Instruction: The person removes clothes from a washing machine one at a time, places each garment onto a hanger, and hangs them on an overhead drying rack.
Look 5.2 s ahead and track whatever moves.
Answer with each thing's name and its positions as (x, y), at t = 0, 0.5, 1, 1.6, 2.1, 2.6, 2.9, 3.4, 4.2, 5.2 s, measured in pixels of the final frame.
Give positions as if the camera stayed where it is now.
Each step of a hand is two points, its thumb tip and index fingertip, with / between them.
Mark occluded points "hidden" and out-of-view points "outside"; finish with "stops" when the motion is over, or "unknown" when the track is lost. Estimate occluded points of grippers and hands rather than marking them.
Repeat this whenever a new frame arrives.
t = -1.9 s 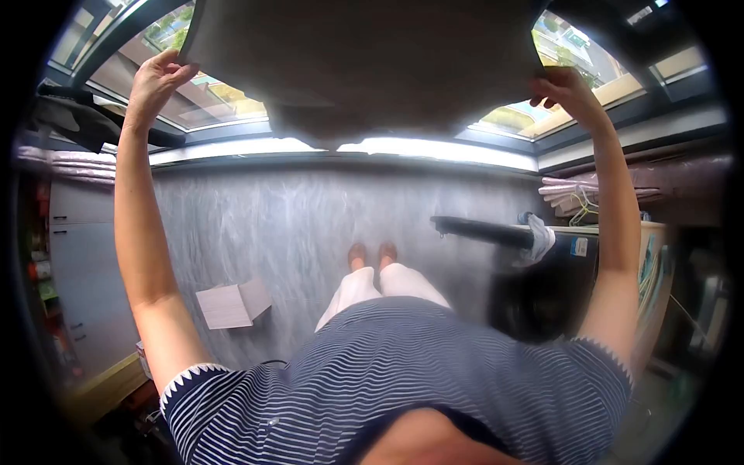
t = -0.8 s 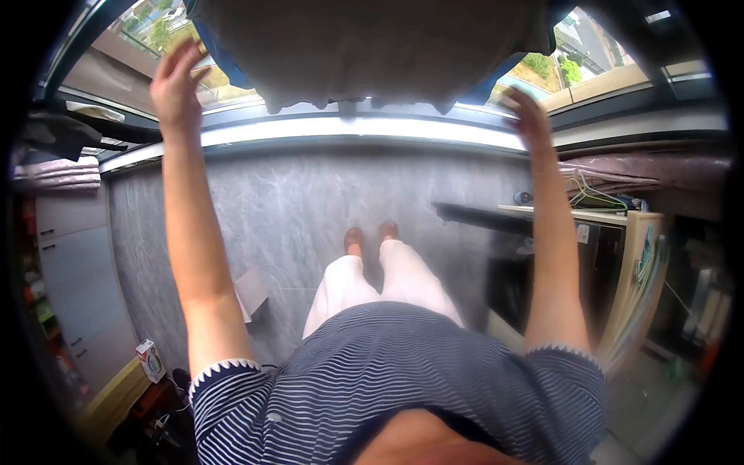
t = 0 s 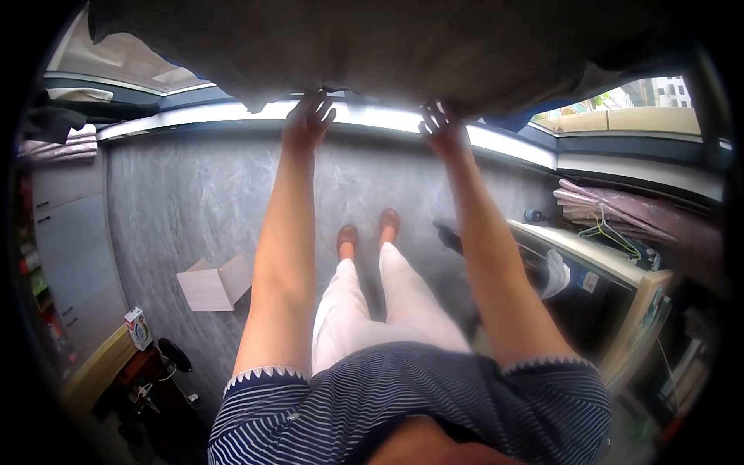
grey-brown shirt: (378, 49) (353, 59) (361, 77) (391, 91) (321, 5) stops
light grey tank top: hidden hidden hidden hidden hidden hidden hidden hidden (522, 371) outside
left hand: (309, 95)/(313, 92) (272, 133)/(284, 123) (268, 155)/(269, 140) (245, 144)/(250, 140) (246, 146)/(253, 140) (393, 315)/(392, 309) (414, 334)/(415, 333) (424, 327)/(428, 327) (468, 360)/(486, 343) outside
right hand: (447, 105)/(442, 103) (441, 127)/(425, 128) (482, 130)/(469, 119) (512, 170)/(503, 162) (471, 184)/(464, 180) (500, 334)/(497, 332) (528, 309)/(530, 306) (534, 296)/(539, 293) (514, 401)/(515, 400) (550, 463)/(556, 458)

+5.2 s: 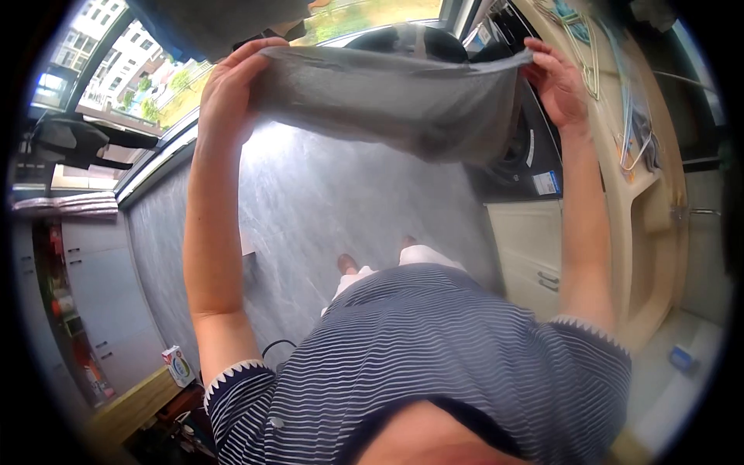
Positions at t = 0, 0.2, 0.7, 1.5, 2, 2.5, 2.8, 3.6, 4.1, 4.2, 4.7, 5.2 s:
light grey tank top: (389, 102) (316, 128) (258, 175) (239, 173) (292, 195) (279, 198) (260, 197) (218, 189) (190, 184) (97, 178) (290, 241) (185, 312)
left hand: (263, 56)/(282, 40) (188, 69)/(210, 45) (134, 178)/(141, 162) (153, 216)/(158, 212) (243, 221)/(246, 216) (208, 256)/(202, 240) (141, 234)/(142, 226) (64, 284)/(63, 277) (63, 262)/(71, 261) unknown
right hand: (539, 56)/(528, 41) (420, 112)/(426, 100) (377, 100)/(374, 103) (326, 35)/(325, 38) (297, 143)/(299, 132) (362, 85)/(366, 89) (387, 123)/(387, 111) outside outside outside (413, 102)/(407, 107) (495, 0)/outside

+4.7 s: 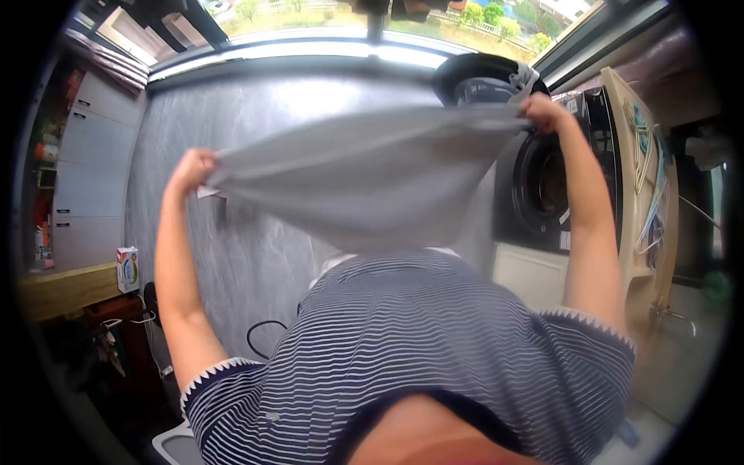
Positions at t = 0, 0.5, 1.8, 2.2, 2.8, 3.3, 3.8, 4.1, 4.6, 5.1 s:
light grey tank top: (372, 174) (385, 133) (367, 144) (371, 128) (349, 136) (329, 187) (374, 170) (417, 157) (394, 145) (423, 147)
left hand: (208, 162)/(217, 163) (92, 186)/(97, 169) (329, 126)/(339, 114) (281, 113)/(298, 87) (274, 111)/(291, 91) (364, 148)/(348, 145) (346, 188)/(348, 183) (394, 166)/(393, 164) (324, 126)/(317, 128) (366, 196)/(381, 201)
right hand: (526, 116)/(519, 117) (665, 97)/(652, 67) (422, 138)/(396, 93) (489, 80)/(473, 73) (459, 158)/(442, 145) (363, 134)/(361, 153) (386, 120)/(362, 131) (437, 106)/(405, 110) (509, 120)/(500, 117) (494, 104)/(484, 98)

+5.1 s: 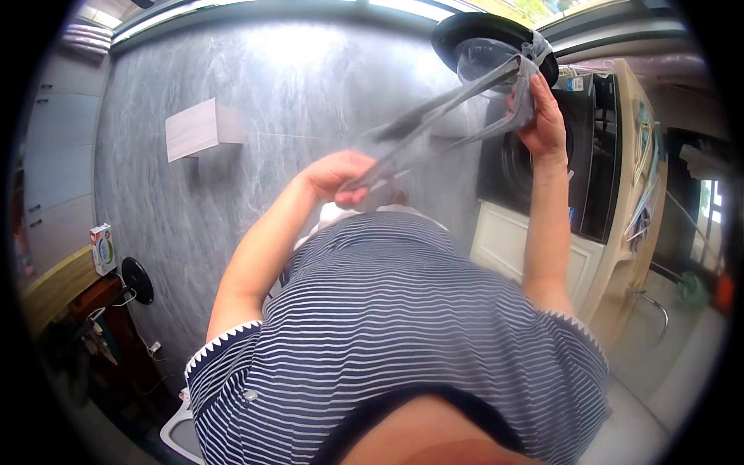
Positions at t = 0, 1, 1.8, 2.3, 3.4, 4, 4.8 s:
light grey tank top: (448, 116) (447, 101) (457, 27) (513, 44) outside outside outside
green wire hanger: hidden hidden (651, 89) (643, 97) (646, 67) (598, 28) outside
left hand: (373, 167)/(389, 172) (356, 126)/(380, 133) (316, 19)/(332, 14) (489, 10)/(490, 18) outside outside unknown
right hand: (534, 82)/(524, 72) (524, 65)/(511, 47) (504, 12)/(495, 10) (640, 87)/(641, 91) unknown

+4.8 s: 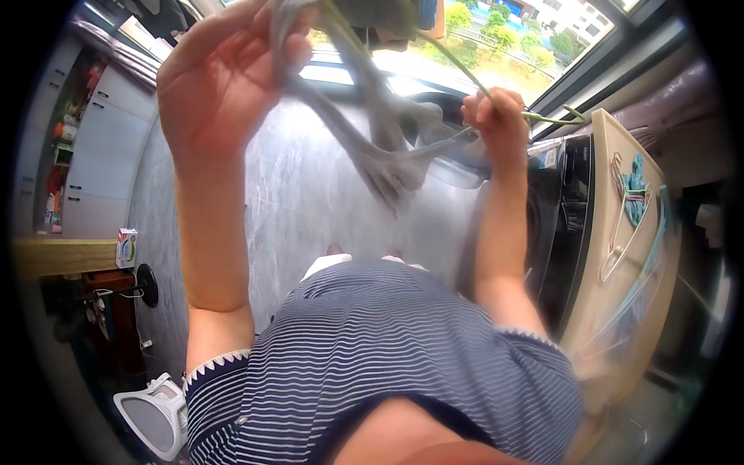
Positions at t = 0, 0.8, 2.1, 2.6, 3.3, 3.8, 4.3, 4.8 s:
light grey tank top: (366, 122) (270, 126) (277, 125) (272, 140) (266, 139) (255, 136) (247, 137) (200, 141)
green wire hanger: (448, 70) (227, 84) (237, 70) (236, 100) (223, 97) (214, 96) (196, 98) (150, 110)
left hand: (227, 14)/outside (223, 107)/(227, 89) (199, 105)/(198, 102) (199, 130)/(197, 125) (190, 138)/(188, 132) (190, 140)/(187, 134) (183, 141)/(180, 135) (155, 132)/(153, 126)
right hand: (497, 93)/(485, 117) (306, 75)/(329, 89) (384, 59)/(411, 90) (367, 76)/(367, 87) (364, 104)/(365, 116) (352, 85)/(349, 89) (339, 73)/(342, 81) (291, 86)/(289, 81)

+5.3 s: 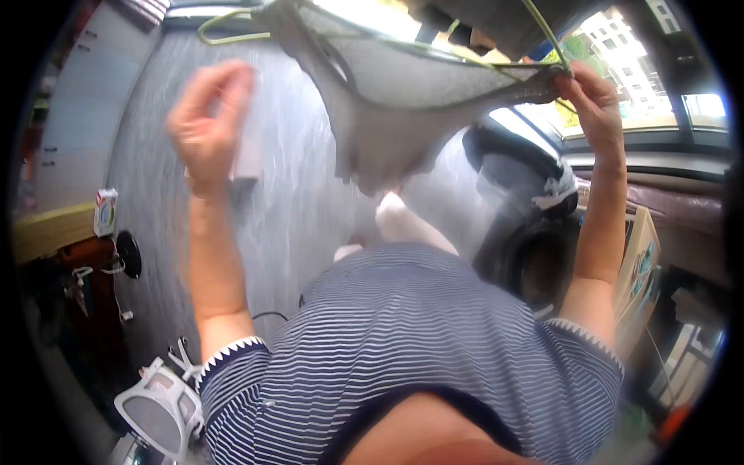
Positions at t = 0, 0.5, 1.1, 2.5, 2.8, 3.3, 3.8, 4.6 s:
light grey tank top: (389, 105) outside hidden outside outside outside outside outside
green wire hanger: (418, 35) outside hidden hidden hidden hidden hidden hidden
left hand: (245, 83)/(246, 69) (291, 24)/(300, 10) outside outside outside outside outside outside
right hand: (561, 82)/(552, 74) outside unknown

